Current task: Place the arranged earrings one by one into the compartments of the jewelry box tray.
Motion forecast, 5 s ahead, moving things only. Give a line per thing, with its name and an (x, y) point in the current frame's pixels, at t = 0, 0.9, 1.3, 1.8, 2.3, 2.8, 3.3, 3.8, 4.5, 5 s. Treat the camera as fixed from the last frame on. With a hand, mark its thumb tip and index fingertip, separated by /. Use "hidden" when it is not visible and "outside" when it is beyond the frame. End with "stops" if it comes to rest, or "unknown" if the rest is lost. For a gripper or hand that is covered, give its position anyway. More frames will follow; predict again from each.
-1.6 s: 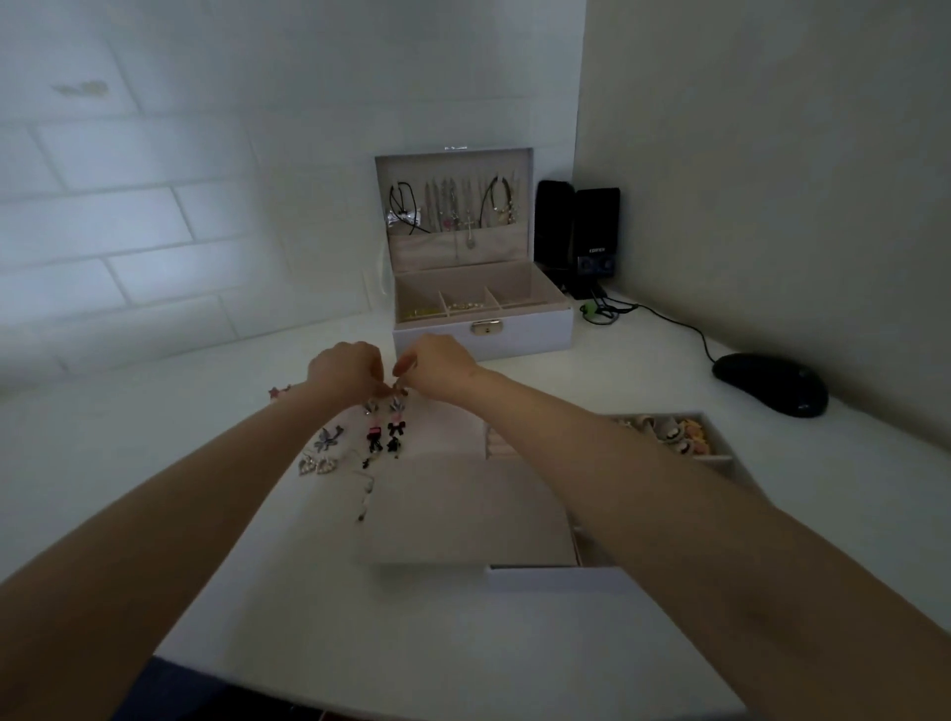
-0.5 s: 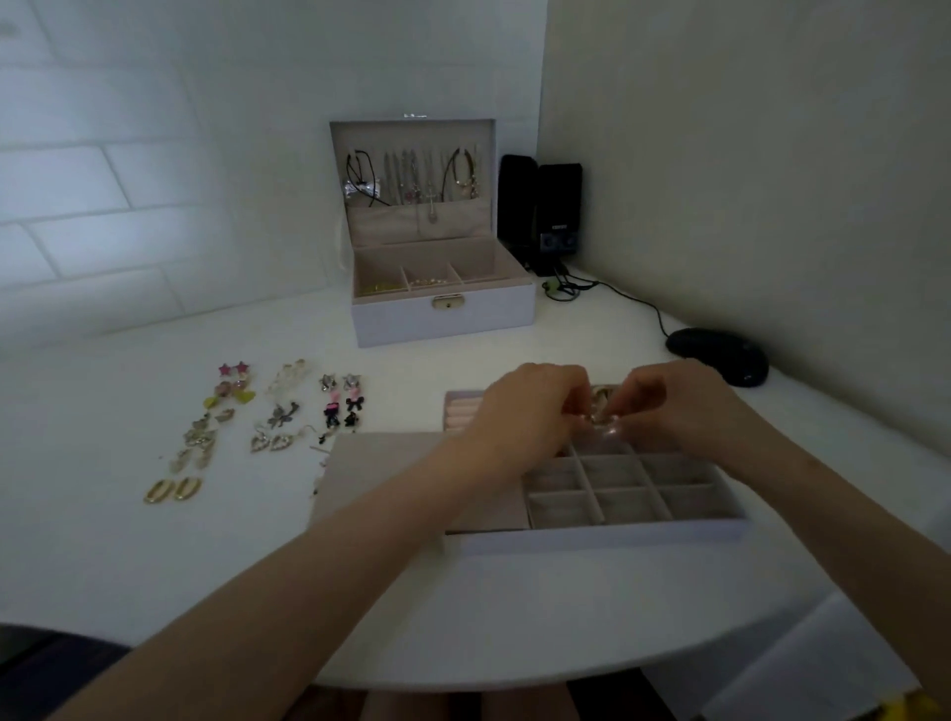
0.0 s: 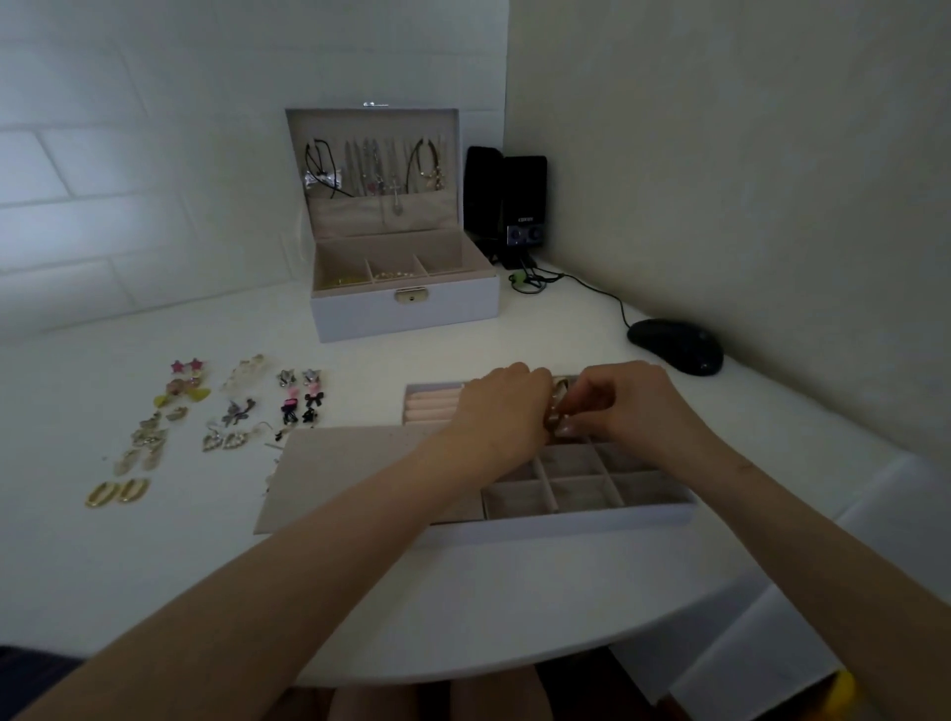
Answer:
compartmented jewelry tray with flap: (532, 450) (532, 450) (532, 450) (532, 450) (532, 450) (532, 450) (532, 450) (532, 450) (525, 448) (530, 514)
gold stud earring: (563, 427) hidden hidden hidden (569, 454) stops
small silver earring: (287, 378) (287, 378) (290, 380) (284, 365) (449, 373) (486, 397) (537, 430) (611, 478) stops
small silver earring: (312, 376) (312, 376) (311, 374) (310, 370) (528, 352) (624, 425) (633, 430) (634, 467) stops
left hand: (553, 410)/(545, 389) (297, 349)/(280, 342) (298, 378)/(288, 369) (295, 358)/(280, 353) (464, 367)/(451, 359) (611, 408)/(613, 403) (605, 407)/(601, 395) (434, 371)/(412, 360) (400, 379)/(398, 387) (390, 436)/(388, 452)
right hand: (556, 435)/(557, 415) (411, 369)/(426, 370) (302, 365)/(312, 353) (314, 363)/(312, 356) (536, 359)/(540, 347) (625, 429)/(621, 415) (614, 435)/(615, 417) (596, 378)/(599, 369) (600, 366)/(589, 375) (596, 399)/(590, 410)

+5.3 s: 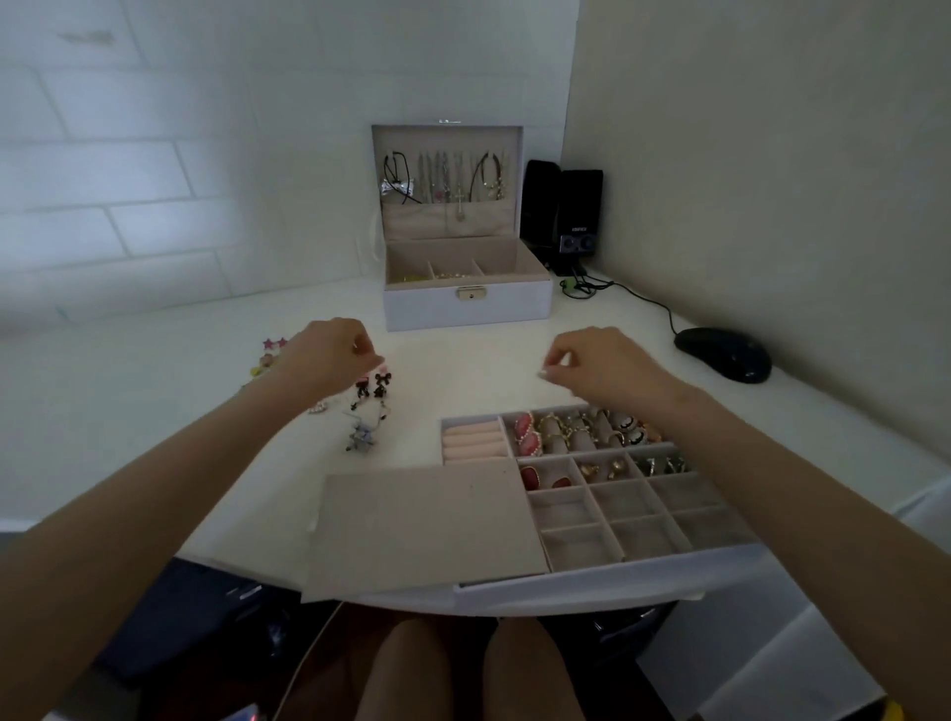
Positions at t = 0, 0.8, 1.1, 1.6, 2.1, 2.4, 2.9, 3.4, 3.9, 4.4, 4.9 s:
pink and black bow earring: (363, 384) (365, 383) (374, 368) (546, 460) (556, 510) (545, 515) stops
pink and black bow earring: (383, 376) (384, 377) (416, 370) (552, 407) (591, 464) (596, 484) (575, 514) (567, 512) stops
black dangling earring: (361, 395) (361, 395) (361, 395) (361, 395) (361, 395) (361, 395) (361, 395) (361, 395) (362, 394) (362, 393) (373, 377)
left hand: (379, 353)/(366, 357) (372, 366)/(360, 360) (384, 345)/(371, 343) (551, 439)/(548, 437) (569, 497)/(573, 489) (567, 488)/(567, 478) (562, 493)/(559, 481) (533, 467)/(527, 466) (456, 419)/(453, 425) (364, 382)/(357, 369) (379, 372)/(368, 365)
right hand: (536, 369)/(543, 370) (387, 366)/(388, 364) (418, 354)/(413, 354) (546, 396)/(534, 391) (595, 447)/(586, 447) (591, 465)/(582, 463) (564, 497)/(558, 493) (556, 497)/(550, 496) (520, 411)/(519, 413) (377, 381)/(381, 374) (392, 374)/(394, 370)

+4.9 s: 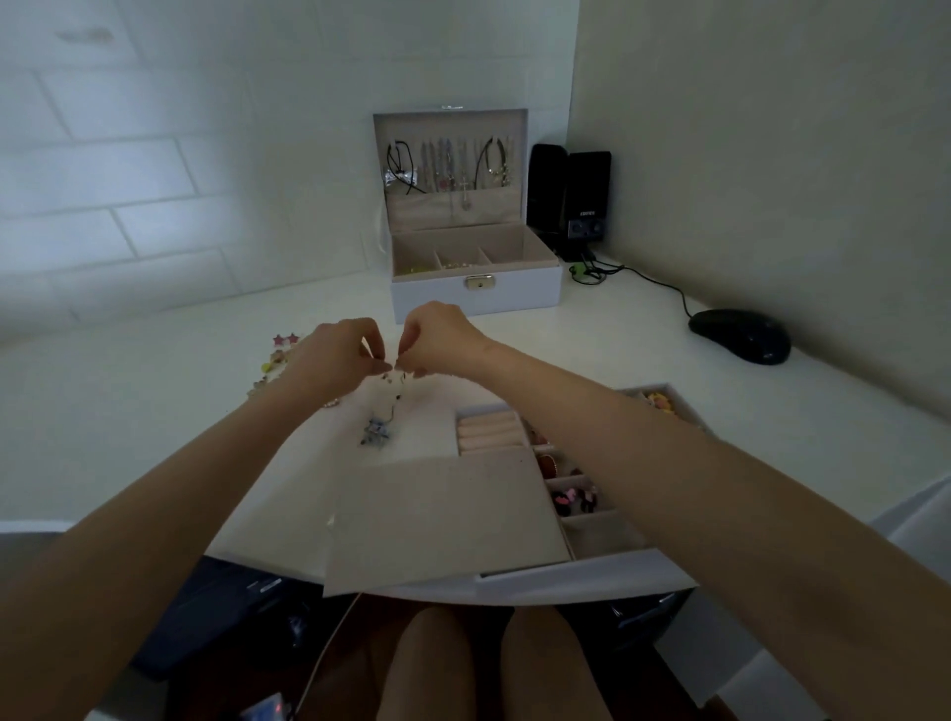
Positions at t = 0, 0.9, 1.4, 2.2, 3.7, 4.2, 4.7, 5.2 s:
black dangling earring: (383, 369) (654, 452) (616, 492) stops
black dangling earring: (401, 373) (651, 392) (641, 417) (644, 478) hidden (626, 480) stops
pale blue flower earring: (370, 433) (370, 433) (370, 433) (370, 433) (360, 428) (439, 385) (706, 454) (791, 494)
pale blue flower earring: (382, 431) (382, 431) (382, 431) (382, 431) (375, 425) (490, 379) (707, 390) (762, 428)
left hand: (389, 364)/(378, 357) (663, 452)/(663, 438) (648, 480)/(639, 471) (588, 424)/(579, 425) (358, 428)/(345, 421) (420, 357)/(413, 360) (648, 419)/(648, 422) (706, 461)/(699, 460)
right hand: (402, 365)/(404, 361) (652, 409)/(642, 395) (652, 426)/(643, 412) (646, 494)/(643, 481) (385, 418)/(386, 410) (490, 375)/(494, 369) (692, 393)/(698, 386) (727, 426)/(730, 421)

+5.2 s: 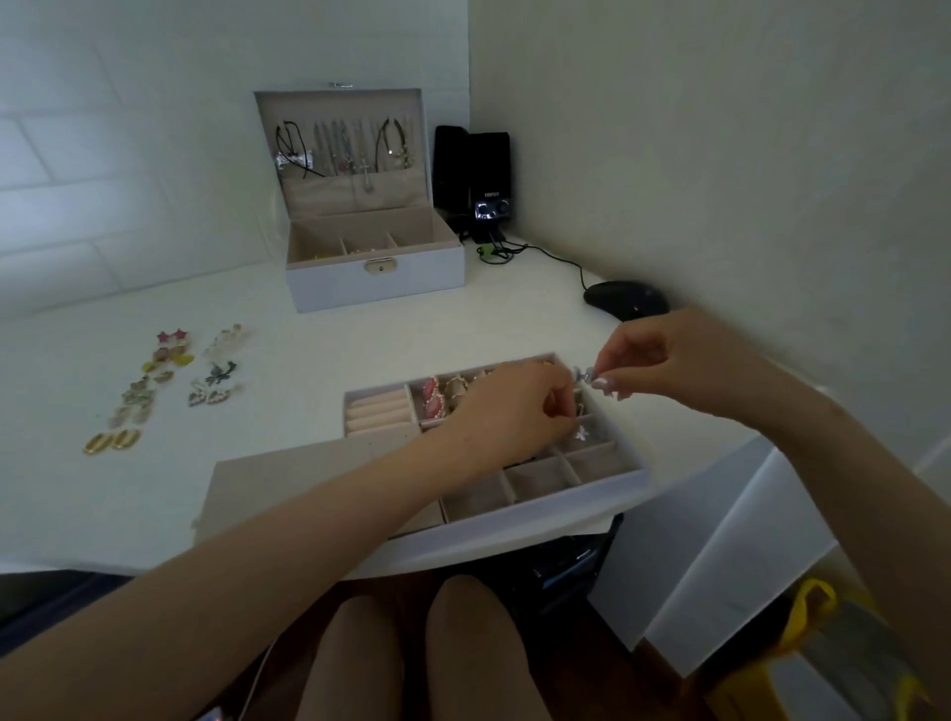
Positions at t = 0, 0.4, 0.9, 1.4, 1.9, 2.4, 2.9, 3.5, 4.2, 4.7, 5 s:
compartmented jewelry tray with flap: (478, 444) (478, 444) (478, 444) (477, 446) (474, 367) (451, 362) (453, 404) stops
pale blue flower earring: (581, 431) (500, 390) stops
pale blue flower earring: (588, 379) (594, 414) (576, 439) (516, 388) stops
translucent white flower earring: (232, 334) (232, 334) (232, 334) (232, 334) (232, 334) (232, 334) (232, 334) (234, 338) (237, 341) (248, 339) (256, 345)
left hand: (577, 419)/(572, 419) (551, 399)/(548, 404) (532, 398)/(526, 400) (574, 505)/(550, 465) (506, 411)/(508, 397) (488, 394)/(484, 392) (515, 432)/(507, 425) (261, 304)/(250, 299) (228, 340)/(215, 328) (241, 342)/(225, 334) (230, 334)/(223, 325)
right hand: (592, 385)/(594, 380) (591, 411)/(587, 407) (571, 437)/(564, 438) (574, 388)/(570, 375) (567, 339)/(570, 343) (543, 334)/(545, 333) (543, 356)/(544, 350) (311, 320)/(303, 325) (247, 343)/(237, 338) (262, 336)/(252, 333) (274, 339)/(257, 342)

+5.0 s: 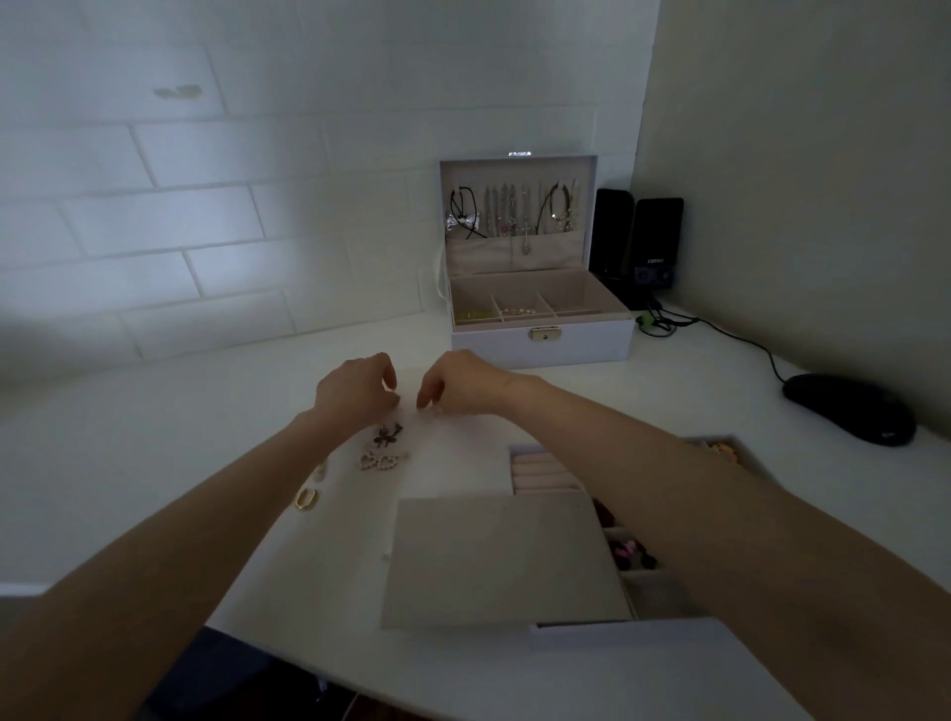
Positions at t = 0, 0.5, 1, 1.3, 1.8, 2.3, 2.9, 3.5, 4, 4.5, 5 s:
translucent white flower earring: (395, 404) (413, 397) (602, 469) (686, 576) (677, 591) (664, 598) (666, 600) (668, 598) (665, 599) (653, 599) (656, 599)
translucent white flower earring: (422, 407) (453, 396) (623, 433) (686, 473) (698, 493) (681, 506) (699, 538) (700, 554) (699, 558) (713, 604) (690, 584)
left hand: (395, 391)/(389, 380) (422, 369)/(421, 365) (602, 441)/(596, 435) (675, 510)/(670, 505) (665, 570)/(664, 561) (606, 563)/(649, 583) (608, 582)/(665, 610) (621, 585)/(648, 612) (616, 568)/(657, 580) (644, 612)/(655, 581) (643, 587)/(652, 559)
right hand: (438, 403)/(419, 402) (458, 402)/(445, 389) (613, 434)/(604, 420) (676, 474)/(667, 456) (688, 495)/(674, 477) (670, 500)/(664, 487) (689, 529)/(669, 515) (681, 548)/(679, 536) (680, 552)/(676, 534) (680, 590)/(678, 589) (670, 573)/(678, 570)

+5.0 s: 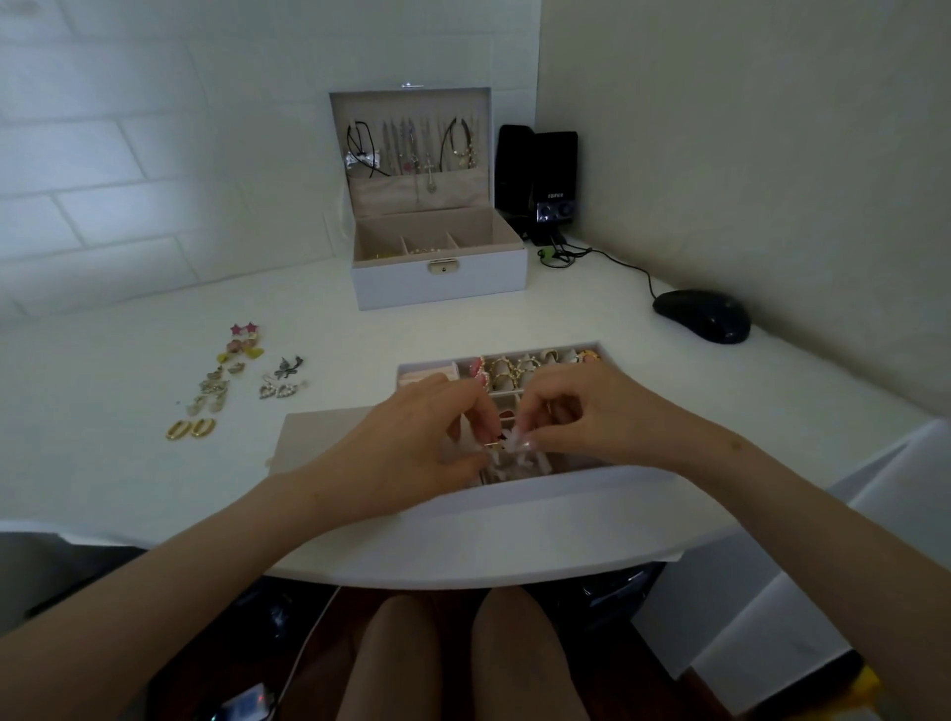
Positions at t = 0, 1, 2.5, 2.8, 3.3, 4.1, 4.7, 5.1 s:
translucent white flower earring: (519, 447) (537, 437) (526, 461) stops
left hand: (492, 460)/(496, 435) (488, 456)/(507, 428) (492, 455)/(497, 453) (469, 445)/(492, 460) (468, 466)/(495, 481) (477, 466)/(512, 472) (465, 474)/(500, 475) (463, 478)/(510, 468)
right hand: (515, 447)/(518, 442) (538, 436)/(541, 430) (547, 430)/(523, 441) (534, 453)/(510, 464) (542, 452)/(522, 464) (544, 452)/(513, 466) (546, 431)/(514, 445) (544, 435)/(513, 452)

